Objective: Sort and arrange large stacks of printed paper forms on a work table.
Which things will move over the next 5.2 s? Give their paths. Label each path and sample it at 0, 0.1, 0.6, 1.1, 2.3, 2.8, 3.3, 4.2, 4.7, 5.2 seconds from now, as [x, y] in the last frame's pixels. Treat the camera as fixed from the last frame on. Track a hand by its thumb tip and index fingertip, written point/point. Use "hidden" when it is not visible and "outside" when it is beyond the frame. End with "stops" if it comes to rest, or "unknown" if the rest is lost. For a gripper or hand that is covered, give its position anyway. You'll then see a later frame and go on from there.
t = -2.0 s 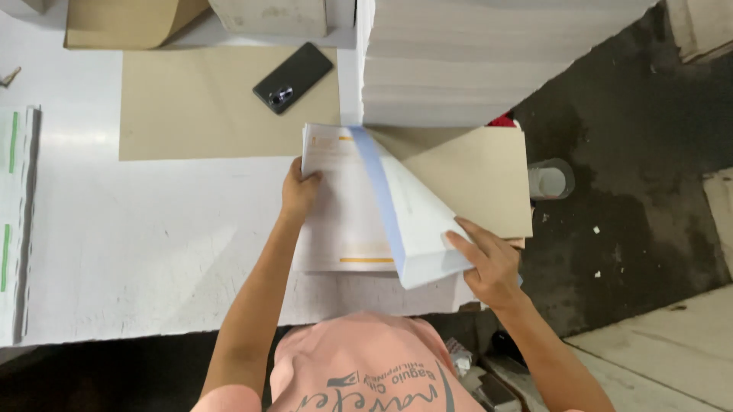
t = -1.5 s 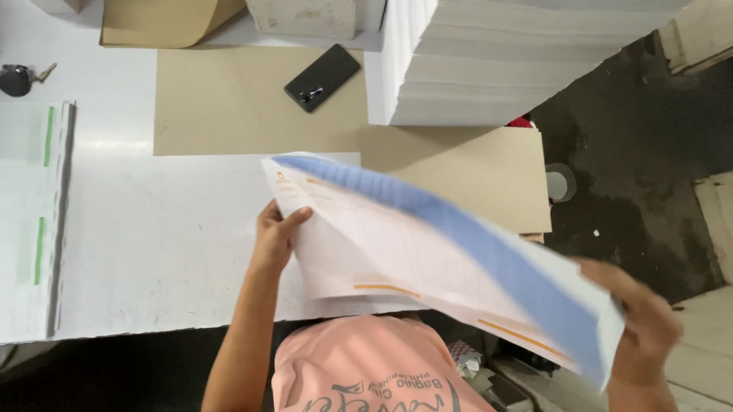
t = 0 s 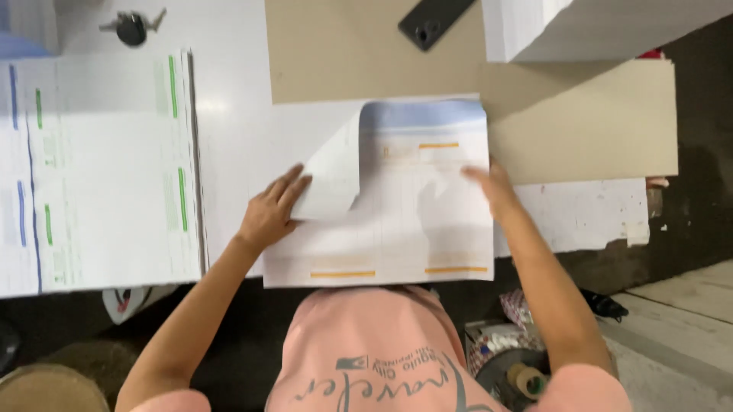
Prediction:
stack of orange-printed forms: [384, 195] [382, 201] [374, 202] [379, 207] [385, 209] [395, 203] [395, 213] [392, 207] [388, 189] [386, 204]
left hand: [304, 221]/[308, 177] [310, 212]/[303, 165] [272, 176]/[263, 166] [244, 214]/[222, 187] [245, 213]/[219, 161] [228, 195]/[222, 161] [271, 194]/[265, 183] [261, 209]/[251, 188] [254, 211]/[236, 176] [254, 224]/[234, 192]
right hand: [463, 173]/[470, 154] [462, 177]/[461, 167] [456, 173]/[459, 166] [523, 229]/[543, 204] [531, 216]/[550, 188] [548, 211]/[574, 181] [538, 217]/[556, 200] [542, 190]/[565, 163] [530, 203]/[540, 183] [524, 203]/[543, 182]

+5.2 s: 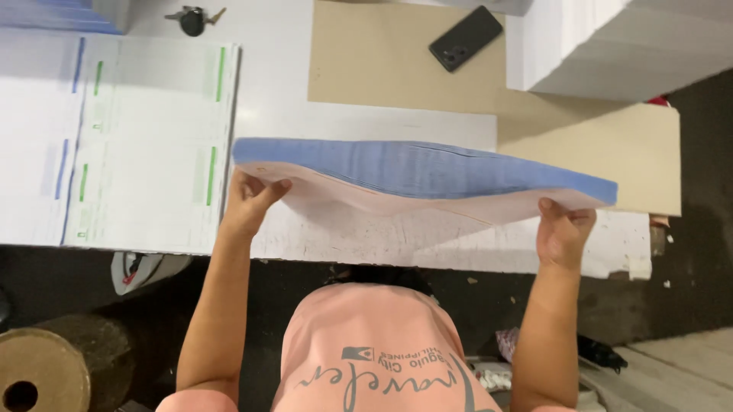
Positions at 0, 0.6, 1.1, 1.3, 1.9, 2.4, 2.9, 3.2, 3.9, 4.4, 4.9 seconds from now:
stack of orange-printed forms: [412, 183] [421, 186] [397, 196] [399, 190] [395, 190] [393, 187] [387, 189] [387, 186] [409, 173] [405, 138] [418, 156]
left hand: [288, 183]/[272, 153] [305, 176]/[297, 158] [310, 161]/[283, 150] [318, 163]/[285, 148] [343, 145]/[313, 121] [406, 147]/[393, 121] [395, 143]/[374, 120] [437, 183]/[414, 149] [293, 160]/[285, 148] [283, 156]/[276, 145] [295, 169]/[289, 153]
right hand: [543, 201]/[563, 183] [522, 202]/[544, 178] [477, 179]/[481, 176] [477, 175]/[480, 171] [473, 171]/[477, 168] [472, 171]/[474, 167] [470, 170]/[474, 165] [471, 170]/[475, 163] [519, 182]/[532, 168] [529, 161]/[544, 145] [520, 170]/[531, 151]

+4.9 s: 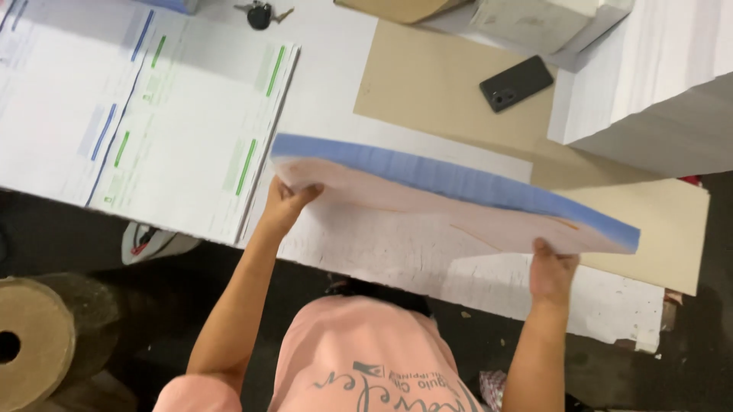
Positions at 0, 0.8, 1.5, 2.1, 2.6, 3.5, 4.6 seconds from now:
stack of orange-printed forms: [441, 200] [310, 224] [31, 194] outside [52, 85] [53, 82] outside
left hand: [319, 185]/[317, 167] [203, 252]/[200, 248] outside outside outside outside outside
right hand: [536, 237]/[551, 221] [405, 214]/[411, 201] [127, 171]/[152, 163] [64, 84]/[98, 85] [132, 111]/[160, 113] [122, 123]/[150, 131] unknown

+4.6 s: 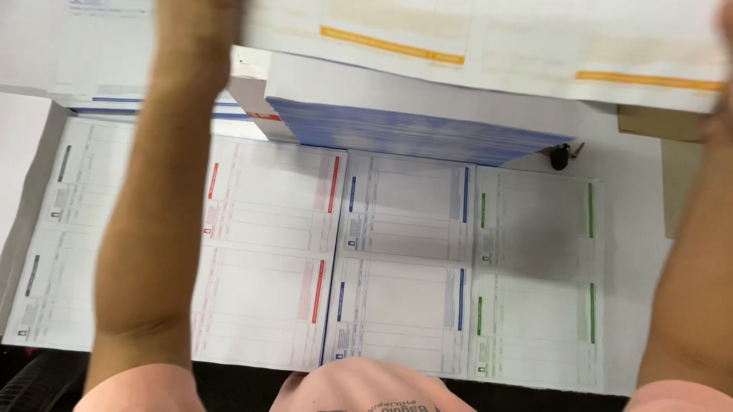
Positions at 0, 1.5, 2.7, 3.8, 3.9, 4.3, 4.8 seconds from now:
stack of orange-printed forms: [487, 29] [427, 54] [411, 48] [401, 50] stops
left hand: [226, 3]/[231, 14] [287, 89]/[264, 95] [545, 131]/[554, 84] [557, 84]/[546, 75] [557, 84]/[544, 77] [560, 82]/[541, 86] [554, 78]/[543, 87]

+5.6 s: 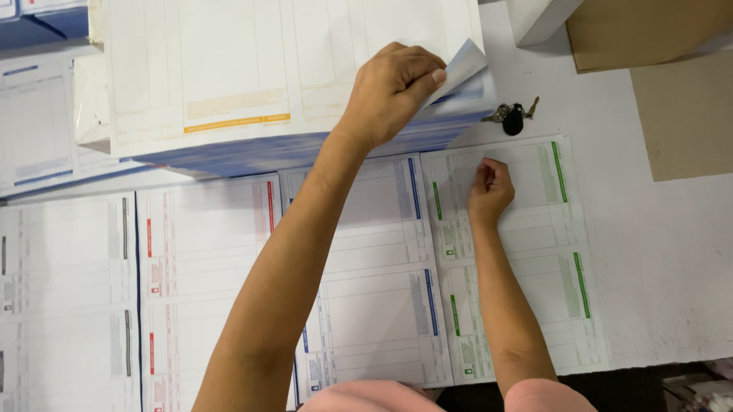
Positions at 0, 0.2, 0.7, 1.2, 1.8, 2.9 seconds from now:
stack of orange-printed forms: [292, 59] [288, 58] [293, 37] [239, 24] stops
blank white sheet: hidden hidden outside outside outside [147, 334]
left hand: [440, 71]/[439, 79] [437, 72]/[437, 83] [433, 95]/[425, 58] outside outside outside
right hand: [481, 166]/[481, 162] [479, 166]/[480, 162] [478, 145]/[477, 139] [396, 211]/[395, 206] [223, 292]/[220, 285] [188, 283]/[191, 267]

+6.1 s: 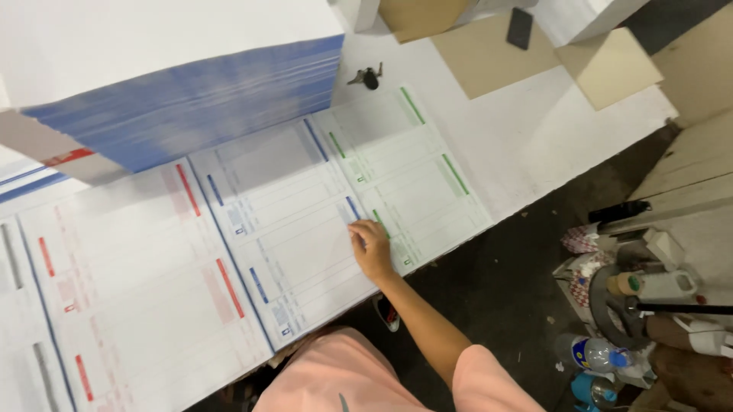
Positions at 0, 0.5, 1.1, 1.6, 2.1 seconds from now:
right hand: [355, 230]/[353, 225] [353, 230]/[351, 225] [349, 229]/[348, 224] [342, 203]/[340, 196] outside

